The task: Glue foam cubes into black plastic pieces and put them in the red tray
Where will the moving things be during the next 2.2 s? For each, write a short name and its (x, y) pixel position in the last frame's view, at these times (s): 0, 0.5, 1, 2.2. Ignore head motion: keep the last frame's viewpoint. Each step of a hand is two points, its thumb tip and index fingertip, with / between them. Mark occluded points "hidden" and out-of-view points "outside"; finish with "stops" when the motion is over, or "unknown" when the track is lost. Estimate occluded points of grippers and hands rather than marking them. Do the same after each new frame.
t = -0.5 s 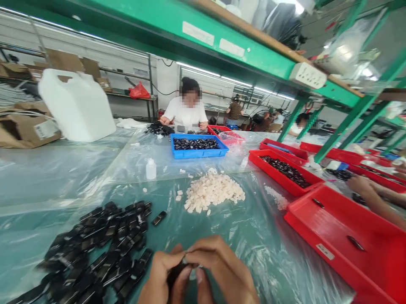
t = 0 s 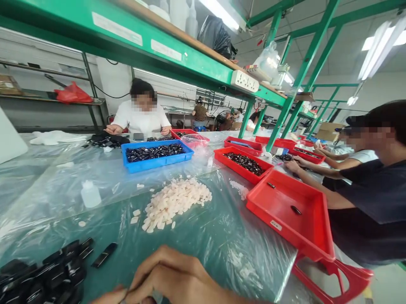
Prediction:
small translucent glue bottle: (147, 299) (147, 299) (147, 299) (167, 257)
black plastic piece: (201, 221) (234, 184) hidden hidden
right hand: outside (231, 180)/(233, 182) (201, 200)/(201, 201) (160, 274)/(154, 252)

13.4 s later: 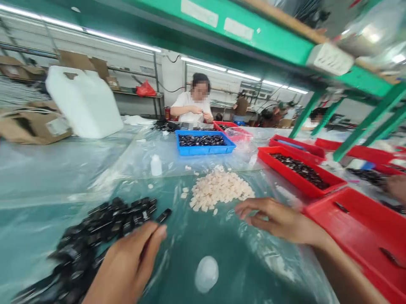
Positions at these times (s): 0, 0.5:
right hand: (250, 218)/(241, 212) (213, 300)/(198, 267)

